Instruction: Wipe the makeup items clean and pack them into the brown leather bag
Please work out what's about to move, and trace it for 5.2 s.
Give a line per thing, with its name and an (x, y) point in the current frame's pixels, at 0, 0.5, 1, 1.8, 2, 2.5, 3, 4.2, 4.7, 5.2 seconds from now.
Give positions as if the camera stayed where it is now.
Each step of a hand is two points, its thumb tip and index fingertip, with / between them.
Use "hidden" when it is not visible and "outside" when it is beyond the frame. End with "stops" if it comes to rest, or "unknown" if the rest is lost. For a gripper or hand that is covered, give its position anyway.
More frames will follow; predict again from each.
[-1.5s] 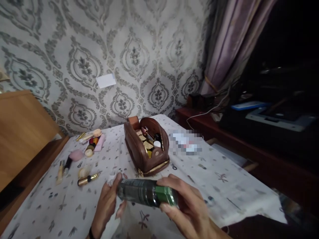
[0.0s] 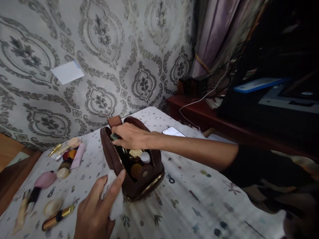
dark bottle with green cap: (119, 141) (123, 148) (121, 146) (120, 141) stops
white wipe: (116, 202) (115, 195) (107, 211) (91, 206) (88, 205) (81, 204) (64, 218) hidden (50, 208) (68, 201)
pink tube with silver cap: (78, 156) (78, 156) (78, 156) (78, 156) (80, 151) (95, 182) (99, 182) outside outside (93, 224)
left hand: (97, 213)/(121, 173) (99, 215)/(121, 174) (100, 217)/(108, 180) (78, 163)/(74, 162) (82, 162)/(77, 160) (91, 194)/(88, 195) (64, 222)/(72, 212) unknown
right hand: (115, 144)/(116, 140) (120, 147)/(119, 143) (123, 142)/(119, 138) (72, 227)/(87, 227) (79, 208)/(92, 208) (91, 192)/(94, 185) (95, 186)/(98, 184) outside outside (87, 224)/(95, 208)

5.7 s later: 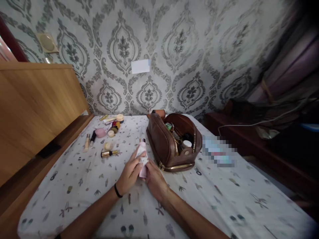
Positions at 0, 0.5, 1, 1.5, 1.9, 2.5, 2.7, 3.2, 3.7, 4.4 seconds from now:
white wipe: (143, 161) (152, 173) (132, 151) (119, 148) (121, 154) (139, 159) (148, 174) (146, 176) (128, 154) (154, 183)
pink tube with silver cap: (143, 156) (146, 152) (143, 170) (134, 174) (137, 172) (140, 165) (143, 156) (144, 156) (140, 174) (146, 159)
left hand: (142, 163)/(147, 153) (146, 178)/(156, 170) (130, 157)/(134, 150) (120, 146)/(124, 151) (122, 148)/(125, 150) (136, 162)/(140, 152) (145, 177)/(150, 168) (144, 178)/(147, 172) (128, 155)/(128, 147) (152, 189)/(159, 175)
right hand: (144, 159)/(140, 159) (151, 153)/(143, 162) (141, 161)/(140, 174) (135, 170)/(129, 174) (137, 165)/(132, 165) (143, 158)/(139, 158) (145, 157)/(142, 160) (147, 156)/(146, 154) (139, 163)/(137, 162) (152, 152)/(139, 161)

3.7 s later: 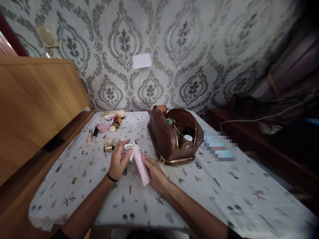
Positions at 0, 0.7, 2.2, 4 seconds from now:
white wipe: (130, 147) (157, 174) (139, 173) (145, 163)
pink tube with silver cap: (142, 166) (147, 153) (148, 154) (143, 160)
left hand: (130, 149)/(130, 141) (153, 180)/(160, 167) (146, 172)/(147, 162) (136, 151)/(134, 149)
right hand: (140, 156)/(138, 156) (153, 146)/(141, 154) (141, 159)/(139, 149) (158, 169)/(150, 165)

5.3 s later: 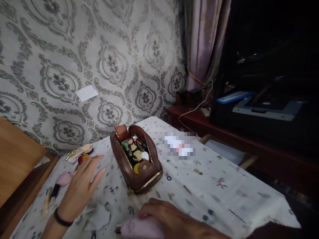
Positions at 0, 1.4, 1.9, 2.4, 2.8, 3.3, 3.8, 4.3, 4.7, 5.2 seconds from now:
white wipe: (96, 216) (96, 216) (96, 216) (96, 216) (96, 216) (96, 216) (96, 216) (96, 216) (91, 214) (84, 210)
pink tube with silver cap: (141, 228) hidden hidden hidden (126, 140) (126, 139) (125, 138) stops
left hand: (103, 169)/(104, 158) (122, 161)/(127, 145) (123, 159)/(128, 144) (123, 158)/(129, 143) (123, 158)/(130, 143) (126, 156)/(130, 142) (125, 161)/(124, 145) (107, 188)/(107, 175) (89, 205)/(93, 196) (52, 197)/(51, 195)

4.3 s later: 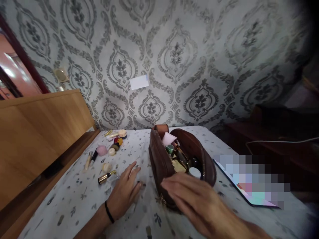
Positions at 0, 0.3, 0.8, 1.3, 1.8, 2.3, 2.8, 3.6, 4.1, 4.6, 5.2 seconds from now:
white wipe: (112, 185) (111, 185) (110, 186) (110, 185) (111, 192) (117, 202) (118, 195) (114, 184) (112, 190) (112, 198) (112, 198)
slim black tube: (94, 157) (94, 157) (93, 155) (88, 155) (117, 171) (128, 179) (133, 176) (131, 177) (133, 176) (131, 177) (131, 178)
left hand: (138, 182)/(141, 169) (118, 187)/(123, 181) (92, 161)/(91, 159) (84, 161)/(84, 161) (100, 180)/(105, 175) (107, 185)/(113, 181) (114, 192)/(113, 193) (113, 179)/(114, 183) (111, 184)/(107, 187) (113, 184)/(116, 182) (113, 188)/(115, 179)
right hand: (173, 190)/(161, 193) (135, 214)/(129, 217) (111, 195)/(112, 193) (115, 198)/(113, 195) (119, 187)/(121, 180) (129, 178)/(132, 180) (135, 177)/(139, 181) (133, 177)/(135, 180) (136, 175)/(137, 179) stops

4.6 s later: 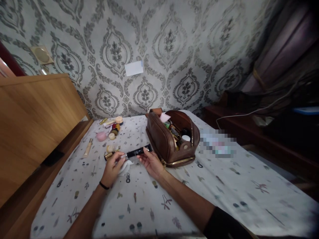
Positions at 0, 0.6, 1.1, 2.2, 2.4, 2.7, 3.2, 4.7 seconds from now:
left hand: (124, 157)/(125, 157) (126, 159)/(125, 155) (124, 156)/(124, 164) (123, 155)/(124, 161) (125, 157)/(124, 156) (122, 154)/(124, 159) (126, 157)/(124, 155) (119, 155)/(119, 154)

